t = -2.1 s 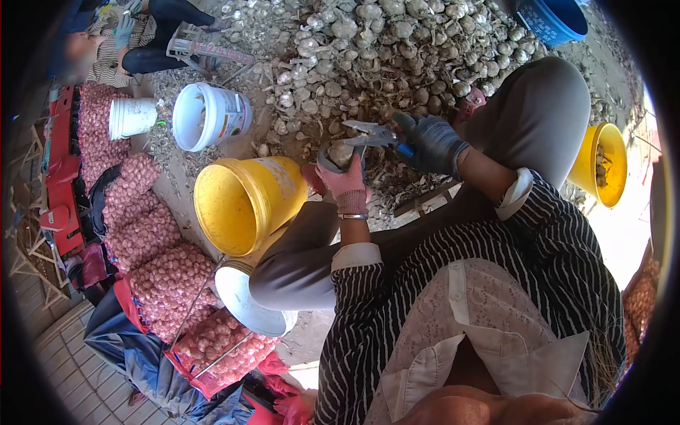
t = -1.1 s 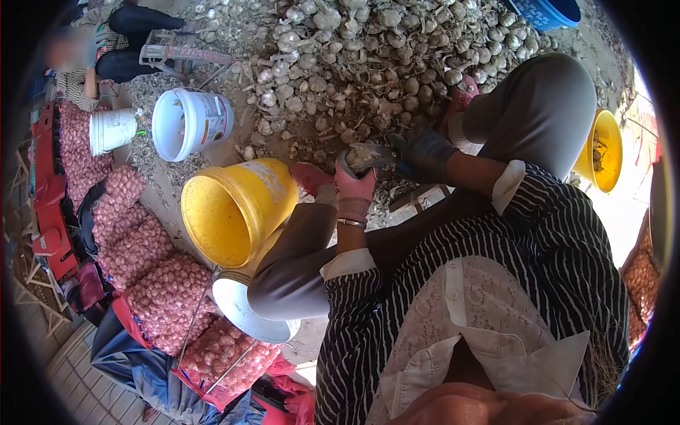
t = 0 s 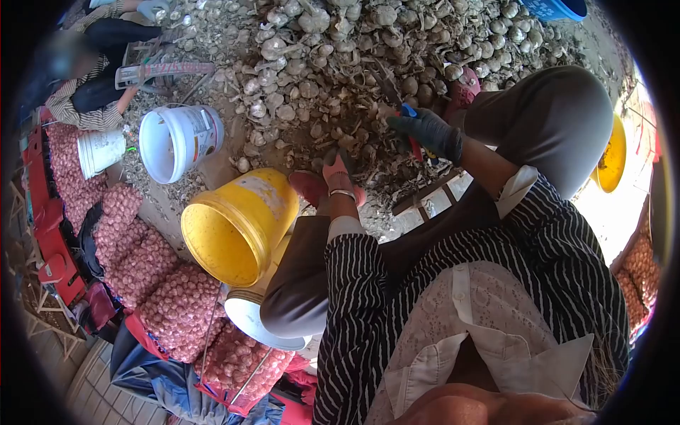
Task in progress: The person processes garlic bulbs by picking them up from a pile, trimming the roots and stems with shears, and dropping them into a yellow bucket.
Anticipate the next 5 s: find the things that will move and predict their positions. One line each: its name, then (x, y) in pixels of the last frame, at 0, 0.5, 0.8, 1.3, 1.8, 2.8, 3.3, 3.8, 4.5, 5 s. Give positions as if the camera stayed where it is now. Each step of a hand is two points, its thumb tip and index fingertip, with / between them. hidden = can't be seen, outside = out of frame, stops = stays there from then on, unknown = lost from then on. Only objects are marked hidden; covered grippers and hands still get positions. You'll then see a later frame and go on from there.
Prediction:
shears with blue and red handles: (404, 110) (392, 113) (386, 119) (392, 117) (377, 130) (386, 164) (393, 120) (379, 132) (376, 151) (382, 177)
garlic bulb: hidden (329, 138) (196, 228) hidden hidden hidden hidden hidden hidden hidden
garlic bulb: hidden hidden hidden hidden (314, 138) (346, 160) (219, 268) hidden hidden hidden
garlic bulb: hidden hidden hidden hidden hidden hidden hidden (284, 118) (324, 143) (320, 167)
left hand: (335, 150)/(332, 149) (335, 141)/(317, 129) (223, 216)/(219, 197) (322, 159)/(314, 167) (324, 142)/(307, 133) (327, 165)/(347, 149) (277, 164)/(285, 154) (285, 109)/(286, 118) (308, 151)/(325, 133) (327, 176)/(309, 163)
right hand: (389, 118)/(394, 128) (383, 133)/(391, 124) (379, 140)/(386, 129) (382, 136)/(390, 131) (383, 147)/(388, 124) (389, 181)/(398, 163) (382, 125)/(381, 143) (377, 150)/(383, 141) (383, 172)/(391, 152) (392, 194)/(394, 170)

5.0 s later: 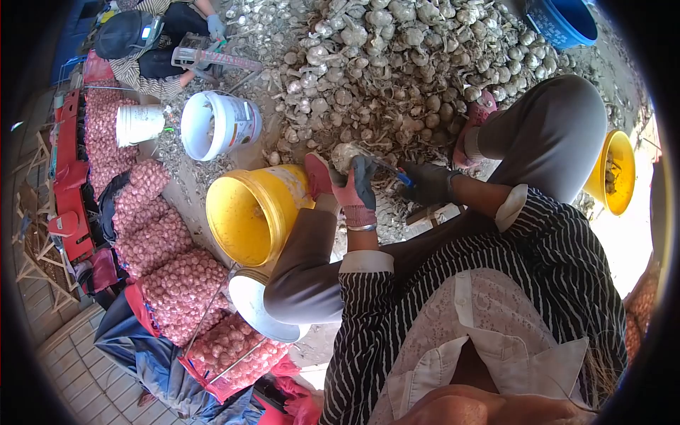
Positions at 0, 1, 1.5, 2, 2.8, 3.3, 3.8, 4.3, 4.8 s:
shears with blue and red handles: (397, 173) (407, 165) (418, 131) (411, 132) (397, 144) (397, 159) (401, 147) (400, 132) (393, 123)
garlic bulb: (344, 157) (367, 161) (244, 223) hidden hidden hidden hidden hidden hidden
garlic bulb: hidden hidden hidden (333, 119) (363, 137) (347, 164) (263, 208) hidden hidden
garlic bulb: hidden hidden hidden hidden hidden hidden hidden (325, 113) (337, 124)
left hand: (350, 165)/(335, 153) (381, 167)/(355, 152) (280, 202)/(276, 188) (342, 122)/(325, 116) (356, 138)/(365, 131) (357, 168)/(334, 156) (285, 205)/(279, 182) (332, 113)/(311, 114) (340, 128)/(333, 115)
right hand: (405, 189)/(409, 169) (419, 171)/(421, 161) (407, 146)/(410, 152) (400, 141)/(404, 146) (400, 163)/(408, 150) (409, 169)/(409, 147) (399, 162)/(406, 158) (396, 145)/(401, 142) (400, 137)/(404, 112)

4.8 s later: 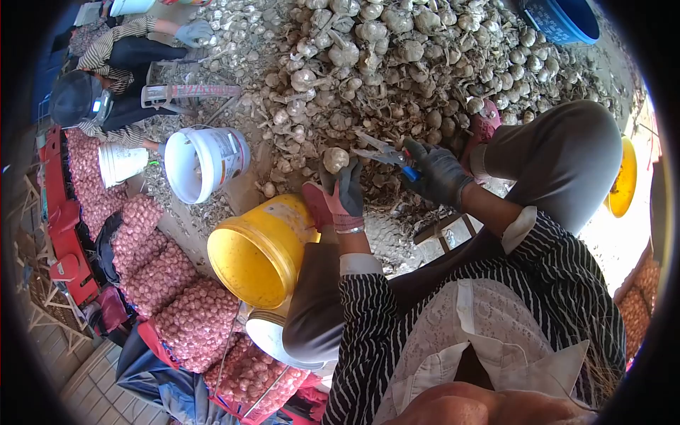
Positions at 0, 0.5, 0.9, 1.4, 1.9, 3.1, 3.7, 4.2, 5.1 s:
shears with blue and red handles: (399, 160) (415, 202) (419, 212) (427, 180) (416, 206) (412, 207) (516, 111) (505, 107) (425, 172)
garlic bulb: (336, 160) (364, 195) (376, 204) (384, 203) (372, 201) (384, 206) (272, 273) hidden hidden
garlic bulb: hidden hidden hidden hidden hidden hidden hidden (430, 122) (365, 170)
left hand: (342, 170)/(331, 154) (384, 208)/(354, 189) (391, 213)/(367, 197) (397, 212)/(382, 195) (357, 211)/(382, 196) (374, 204)/(393, 195) (360, 194)/(356, 180) (432, 145)/(430, 130) (376, 177)/(356, 160)
right hand: (408, 177)/(410, 146) (427, 209)/(425, 177) (436, 221)/(429, 192) (432, 190)/(436, 179) (418, 223)/(418, 200) (420, 221)/(419, 199) (510, 126)/(486, 118) (497, 110)/(476, 116) (439, 186)/(436, 152)

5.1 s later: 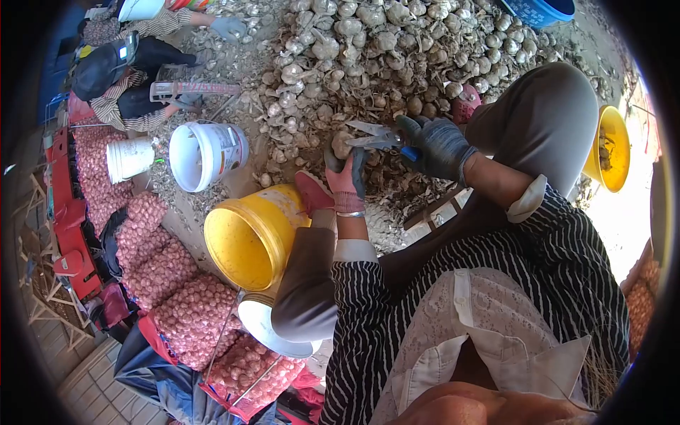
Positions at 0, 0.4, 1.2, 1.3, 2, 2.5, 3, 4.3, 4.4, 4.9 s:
shears with blue and red handles: (395, 140) (396, 175) (403, 164) (404, 174) (481, 60) (477, 56) (417, 105) (410, 156) (406, 167) (413, 141)
garlic bulb: (342, 145) (356, 173) (347, 177) (349, 179) (250, 257) hidden hidden hidden hidden hidden
garlic bulb: hidden hidden hidden hidden hidden (409, 104) (376, 118) (344, 177) (338, 181) (311, 208)
left hand: (353, 151)/(336, 137) (369, 178)/(345, 164) (340, 180)/(346, 170) (341, 181)/(351, 169) (268, 211)/(279, 206) (421, 116)/(407, 95) (387, 118)/(379, 111) (347, 177)/(350, 170) (335, 182)/(341, 175) (297, 224)/(309, 205)
right hand: (409, 152)/(404, 121) (410, 182)/(402, 153) (410, 180)/(413, 164) (409, 190)/(410, 173) (469, 72)/(446, 69) (469, 60)/(448, 63) (421, 119)/(416, 92) (408, 171)/(413, 159) (407, 183)/(411, 168) (400, 155)/(405, 160)

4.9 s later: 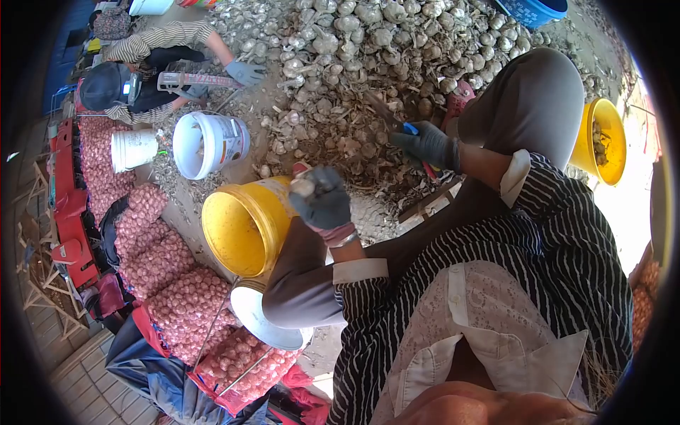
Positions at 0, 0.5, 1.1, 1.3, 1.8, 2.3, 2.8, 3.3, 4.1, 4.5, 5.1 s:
shears with blue and red handles: (404, 126) (393, 108) (391, 116) (379, 118) (383, 148) (398, 162) (382, 155) (385, 160) (385, 136) (385, 131) (387, 145)
garlic bulb: hidden hidden (322, 114) (318, 123) (346, 156) (361, 174) (309, 166) (351, 166) (348, 162) (301, 186) hidden
left hand: (289, 203)/(301, 184) (318, 134)/(312, 125) (327, 119)/(308, 110) (322, 121)/(310, 119) (357, 165)/(335, 150) (368, 181)/(358, 168) (303, 179)/(308, 160) (331, 163)/(347, 149) (342, 163)/(349, 150) (315, 175)/(307, 168) (301, 120)/(279, 112)
right hand: (392, 139)/(396, 146) (379, 113)/(381, 130) (379, 130)/(390, 129) (384, 134)/(389, 114) (399, 152)/(390, 123) (415, 160)/(412, 152) (380, 176)/(388, 163) (390, 176)/(389, 149) (376, 156)/(383, 157) (371, 147)/(377, 147) (376, 154)/(382, 159)

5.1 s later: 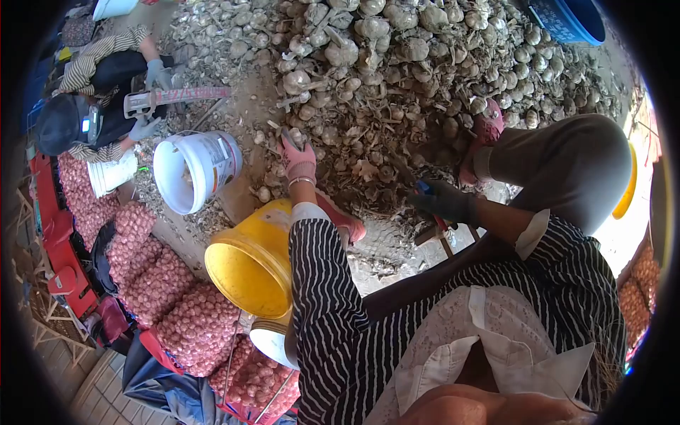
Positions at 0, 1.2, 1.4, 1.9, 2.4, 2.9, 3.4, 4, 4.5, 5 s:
shears with blue and red handles: (420, 187) (422, 218) (420, 218) (426, 189) (430, 210) (501, 143) (466, 142) (424, 203) (467, 166) (451, 155)
garlic bulb: (295, 138) (375, 211) (379, 216) (386, 213) (380, 216) hidden hidden hidden hidden hidden
garlic bulb: hidden hidden hidden hidden hidden hidden (413, 156) (400, 223) (274, 331) hidden
left hand: (307, 143)/(280, 133) (387, 216)/(361, 202) (394, 222)/(368, 207) (404, 219)/(391, 204) (384, 225)/(384, 211) (376, 184)/(375, 174) (419, 155)/(406, 146) (373, 208)/(394, 192) (294, 296)/(308, 277) (293, 73)/(271, 85)
right hand: (409, 200)/(412, 200) (435, 228)/(433, 194) (434, 227)/(433, 201) (431, 200)/(435, 187) (430, 227)/(436, 215) (490, 154)/(474, 157) (452, 161)/(450, 158) (434, 213)/(432, 181) (458, 157)/(448, 177) (437, 162)/(433, 176)

